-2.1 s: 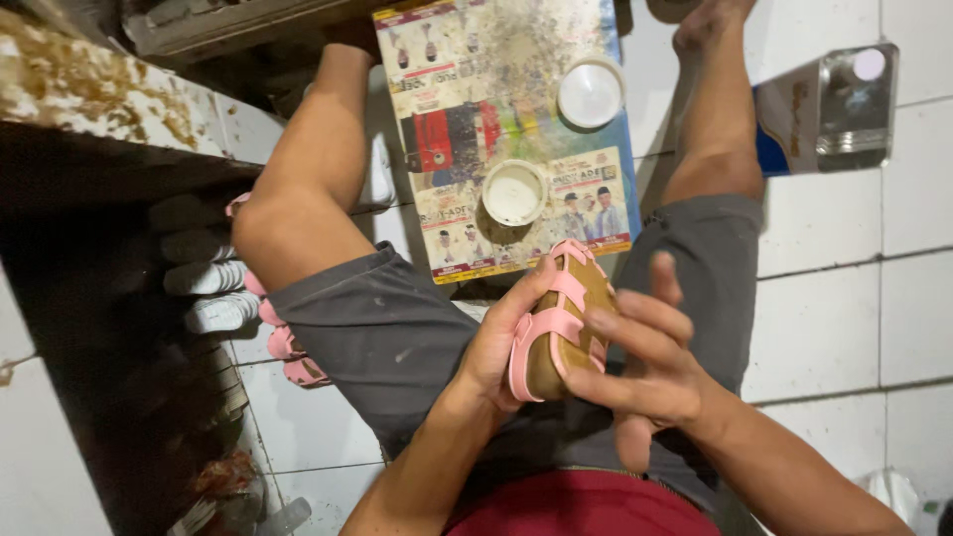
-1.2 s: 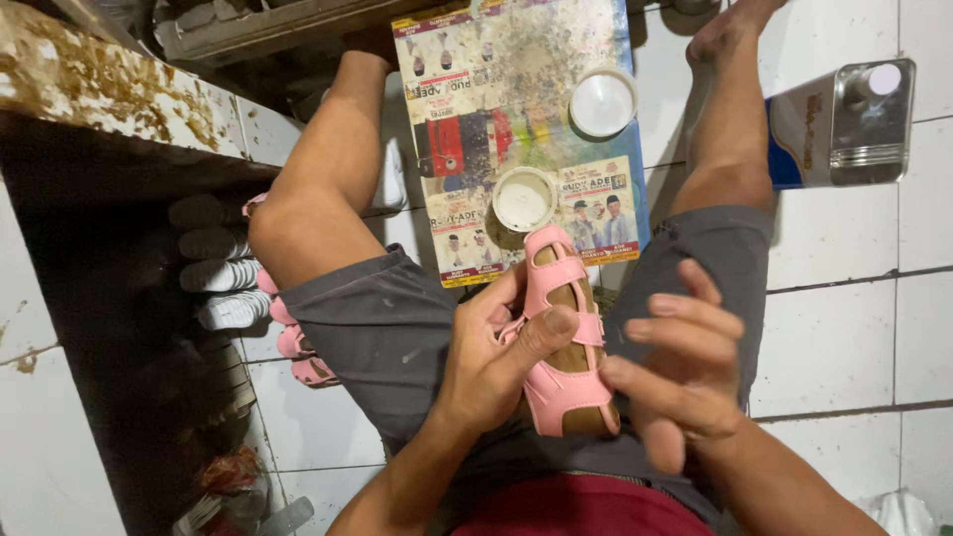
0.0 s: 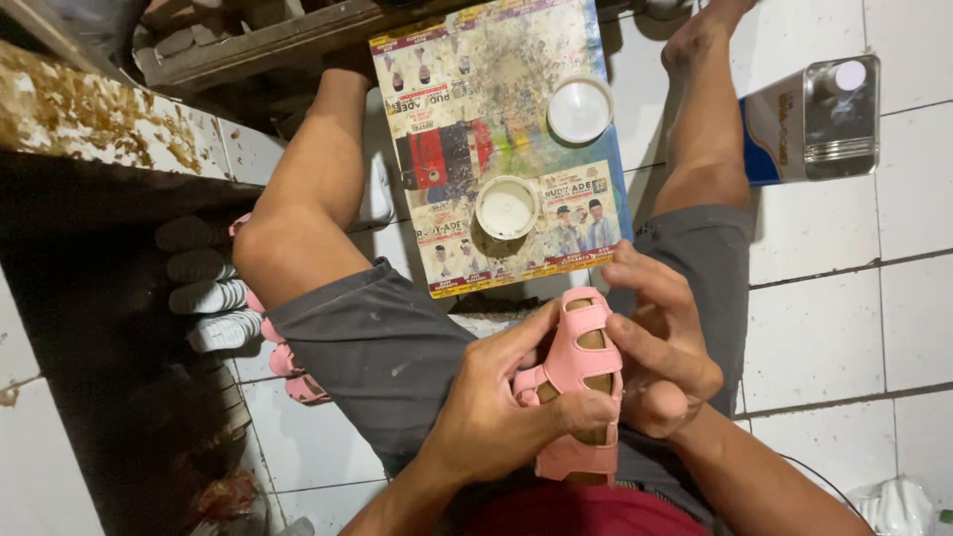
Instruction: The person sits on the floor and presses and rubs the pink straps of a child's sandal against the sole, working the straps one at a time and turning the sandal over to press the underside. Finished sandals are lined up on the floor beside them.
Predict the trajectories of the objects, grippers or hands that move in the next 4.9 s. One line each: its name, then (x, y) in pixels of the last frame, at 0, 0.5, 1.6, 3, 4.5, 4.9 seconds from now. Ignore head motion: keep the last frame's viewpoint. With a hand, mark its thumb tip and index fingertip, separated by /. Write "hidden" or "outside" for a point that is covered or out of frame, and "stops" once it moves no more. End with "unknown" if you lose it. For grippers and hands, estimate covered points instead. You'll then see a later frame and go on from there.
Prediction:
pink child's sandal: (578, 384) (577, 375) (582, 370) (596, 369) (487, 307) (501, 336)
left hand: (604, 407)/(597, 309) (612, 425)/(589, 305) (611, 440)/(587, 296) (579, 366)/(582, 351) (427, 256)/(505, 242) (438, 276)/(502, 272)
right hand: (660, 397)/(601, 322) (678, 408)/(608, 330) (688, 449)/(625, 364) (736, 425)/(627, 346) (537, 466)/(490, 341) (499, 390)/(484, 266)

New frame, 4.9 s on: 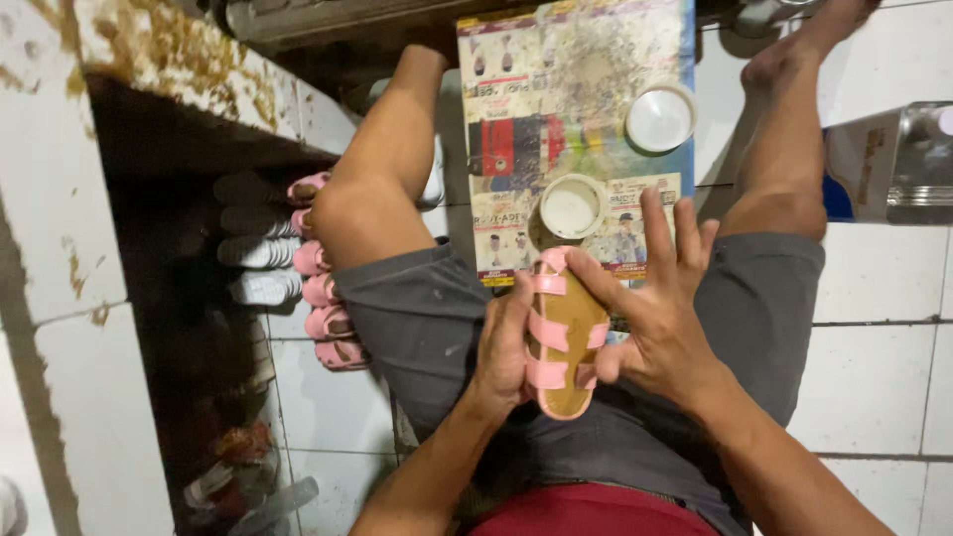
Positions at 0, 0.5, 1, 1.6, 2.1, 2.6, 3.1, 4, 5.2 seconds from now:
pink child's sandal: (564, 333) (509, 292) (21, 202) outside outside outside outside outside hidden
pink child's sandal: (329, 322) (329, 322) (329, 322) (329, 322) (329, 322) (329, 322) (329, 322) (326, 325) (471, 318)
left hand: (511, 265)/(571, 271) (405, 252)/(483, 223) (362, 248)/(378, 256) (344, 241)/(358, 254) outside (105, 70)/(40, 64) (120, 19)/outside (282, 276)/(288, 291) (500, 347)/(450, 270)
right hand: (570, 386)/(564, 262) (511, 401)/(604, 231) (124, 264)/outside outside (362, 230)/(347, 115) (525, 193)/(547, 95) (541, 189)/(568, 97) (603, 224)/(628, 163) (655, 242)/(629, 225)

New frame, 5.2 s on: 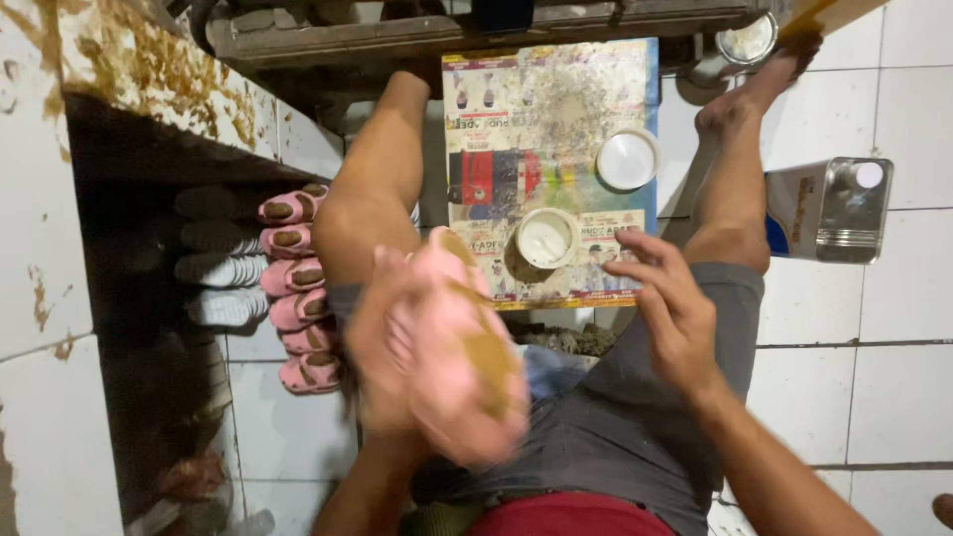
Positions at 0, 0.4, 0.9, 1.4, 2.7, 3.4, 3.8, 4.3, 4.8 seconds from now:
pink child's sandal: (454, 350) (565, 395) (574, 412) (576, 412) (578, 394) (569, 380) (530, 344) (498, 347) (547, 348)
left hand: (501, 394)/(456, 319) (590, 496)/(594, 432) (612, 484)/(634, 509) (618, 464)/(631, 486) (605, 431)/(615, 439) (594, 409)/(601, 405) (556, 372)/(550, 361) (527, 386)/(485, 353) (559, 365)/(567, 353)
right hand: (639, 289)/(614, 270) (645, 397)/(595, 314) (657, 417)/(624, 356) (661, 439)/(610, 376) (676, 452)/(622, 376) (706, 483)/(620, 402) (629, 313)/(598, 299) (567, 284)/(575, 265) (587, 388)/(588, 346)

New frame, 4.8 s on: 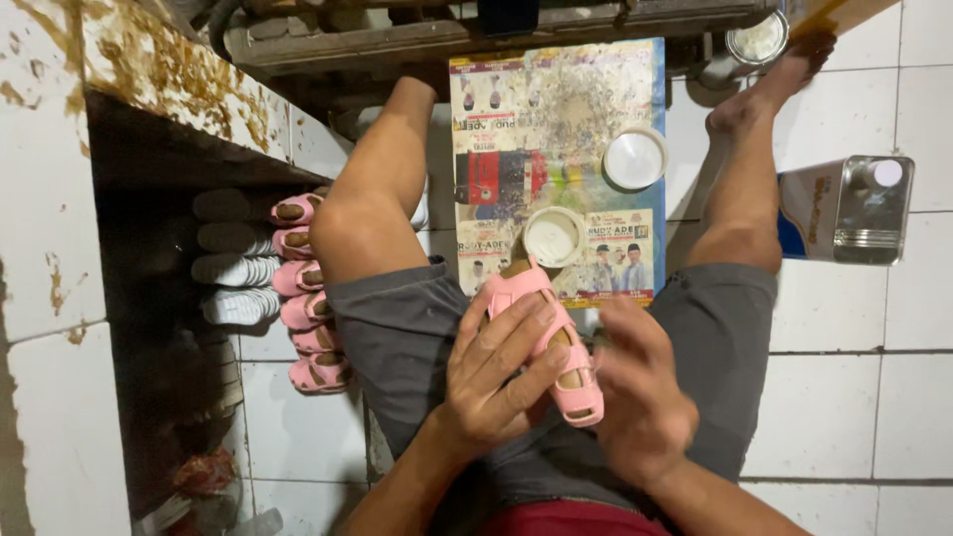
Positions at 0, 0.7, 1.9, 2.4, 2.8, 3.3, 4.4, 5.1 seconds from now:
pink child's sandal: (546, 342) (598, 368) (591, 394) (522, 335) (511, 352) (582, 378) (583, 355) (573, 344)
left hand: (558, 359)/(564, 345) (589, 397)/(591, 316) (608, 425)/(606, 343) (514, 321)/(524, 275) (512, 352)/(510, 284) (591, 383)/(588, 290) (584, 332)/(593, 289) (568, 309)/(579, 285)
right hand: (586, 382)/(588, 341) (652, 395)/(604, 327) (651, 397)/(616, 335) (565, 287)/(568, 252) (584, 282)/(586, 273) (644, 358)/(595, 295) (667, 434)/(610, 356) (640, 444)/(603, 367)

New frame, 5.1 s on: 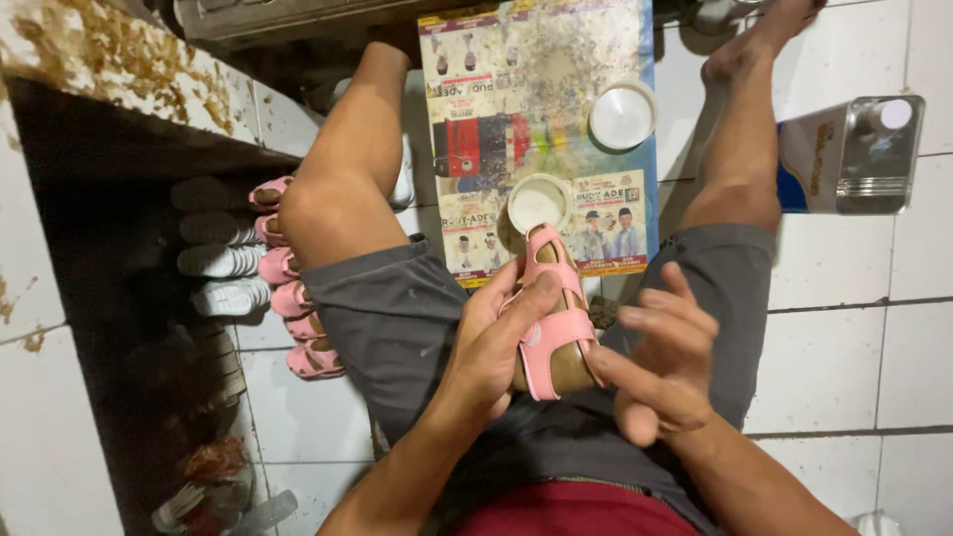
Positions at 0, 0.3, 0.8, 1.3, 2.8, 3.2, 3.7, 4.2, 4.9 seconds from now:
pink child's sandal: (555, 314) (562, 318) (575, 336) (586, 336) (598, 363) (603, 371) (621, 372) (636, 367) (648, 376)
left hand: (547, 279)/(561, 252) (551, 280)/(569, 255) (563, 288)/(602, 310) (571, 283)/(621, 289) (616, 372)/(593, 267) (632, 397)/(605, 280) (646, 420)/(615, 279) (648, 426)/(631, 295) (647, 429)/(656, 323)
right hand: (624, 415)/(586, 336) (639, 390)/(586, 327) (657, 462)/(594, 373) (670, 471)/(595, 378) (677, 413)/(629, 354) (717, 439)/(641, 348) (718, 421)/(662, 334) (734, 432)/(674, 346) (730, 429)/(684, 354)

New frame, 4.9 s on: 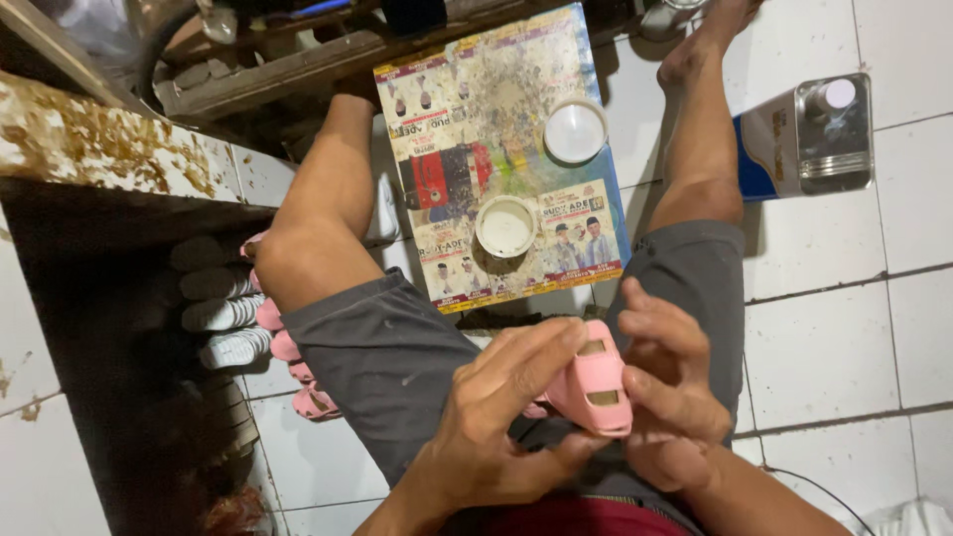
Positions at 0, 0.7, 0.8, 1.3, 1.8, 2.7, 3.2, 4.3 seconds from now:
pink child's sandal: (587, 380) (587, 387) (584, 381) (478, 332) (450, 284) (489, 344) (480, 333) (289, 265)
left hand: (598, 432)/(581, 328) (581, 402)/(600, 374) (586, 402)/(609, 389) (430, 341)/(463, 274) (389, 246)/(458, 229) (436, 279)/(509, 273) (428, 285)/(496, 276) (130, 414)/(116, 340)
right hand: (674, 423)/(622, 355) (715, 451)/(624, 366) (707, 446)/(616, 365) (589, 293)/(548, 276) (492, 259)/(484, 198) (504, 420)/(491, 332) (508, 484)/(470, 359) (354, 339)/(343, 171)

